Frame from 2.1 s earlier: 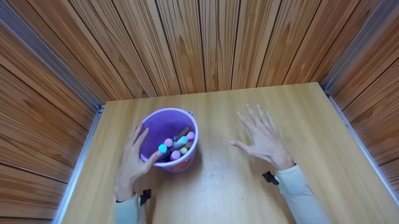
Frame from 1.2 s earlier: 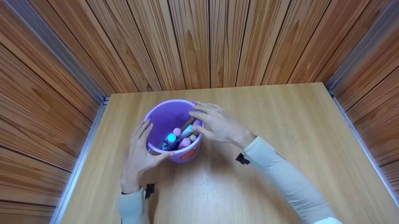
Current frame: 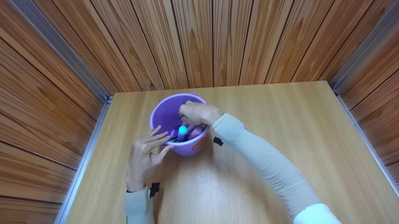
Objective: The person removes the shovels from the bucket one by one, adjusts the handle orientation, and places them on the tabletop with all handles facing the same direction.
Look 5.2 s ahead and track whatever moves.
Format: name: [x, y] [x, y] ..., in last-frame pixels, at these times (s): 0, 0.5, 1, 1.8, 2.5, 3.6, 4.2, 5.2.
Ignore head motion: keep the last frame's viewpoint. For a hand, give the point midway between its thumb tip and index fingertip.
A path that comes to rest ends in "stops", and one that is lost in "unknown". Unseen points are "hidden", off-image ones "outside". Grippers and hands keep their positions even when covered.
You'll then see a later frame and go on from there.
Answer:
purple shovel with pink handle: [181, 127] [179, 127] [177, 125] [191, 107] [211, 101] [219, 127] [215, 132] [217, 134]
right hand: [184, 124] [188, 123] [188, 118] [204, 108] [226, 118] [219, 140] [217, 146] [218, 148]

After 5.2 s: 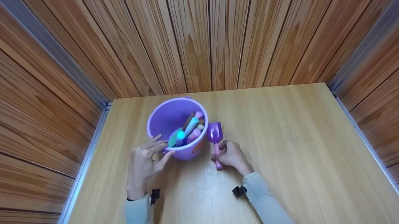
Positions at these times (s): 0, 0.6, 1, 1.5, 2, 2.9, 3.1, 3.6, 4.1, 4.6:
light blue shovel: [190, 128] [190, 128] [190, 128] [190, 128] [187, 130] [184, 133] [184, 133] [185, 126] [186, 114] [193, 109]
right hand: [218, 153] [220, 147] [216, 118] [188, 115] [185, 128] [188, 129] [189, 127] [191, 120] [197, 109] [211, 114]

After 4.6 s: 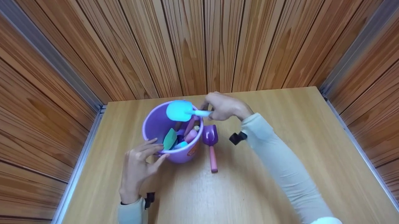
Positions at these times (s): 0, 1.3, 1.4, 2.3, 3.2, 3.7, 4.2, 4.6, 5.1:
light blue shovel: [188, 112] [219, 129] [221, 131] [227, 136] [230, 141] [228, 142] [229, 142] [229, 142] [225, 144]
right hand: [206, 116] [226, 141] [227, 143] [230, 148] [231, 150] [230, 150] [229, 152] [230, 152] [228, 141]

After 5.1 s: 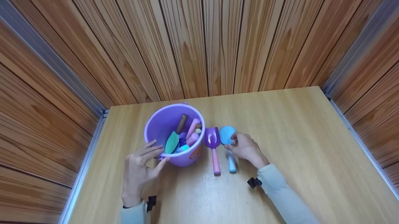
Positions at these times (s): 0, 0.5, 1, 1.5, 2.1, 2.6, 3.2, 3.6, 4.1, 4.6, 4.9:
green shovel with wooden handle: [176, 134] [176, 134] [176, 134] [174, 138] [175, 138] [175, 135] [178, 125] [190, 113] [203, 112] [218, 110] [226, 115]
right hand: [231, 143] [210, 116] [184, 121] [180, 132] [185, 132] [185, 128] [194, 122] [209, 111] [222, 116] [229, 122] [233, 126]

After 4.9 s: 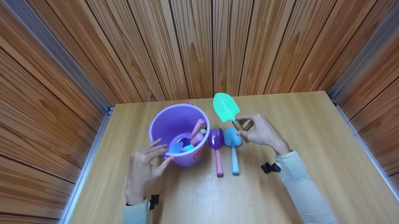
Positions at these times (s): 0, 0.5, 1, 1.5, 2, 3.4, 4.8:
green shovel with wooden handle: [232, 116] [241, 125] [247, 130] [251, 139] [251, 143] [254, 146] [249, 142]
right hand: [238, 128] [245, 137] [249, 143] [253, 150] [254, 154] [255, 157] [244, 132]

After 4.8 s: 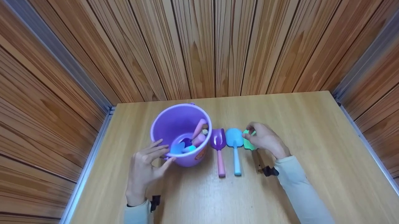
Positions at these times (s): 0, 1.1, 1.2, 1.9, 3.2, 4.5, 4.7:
purple shovel with pink handle: [197, 131] [193, 136] [192, 136] [190, 138] [198, 114] [244, 120] [250, 125]
right hand: [247, 133] [190, 130] [193, 135] [195, 134] [215, 111] [253, 131] [258, 136]

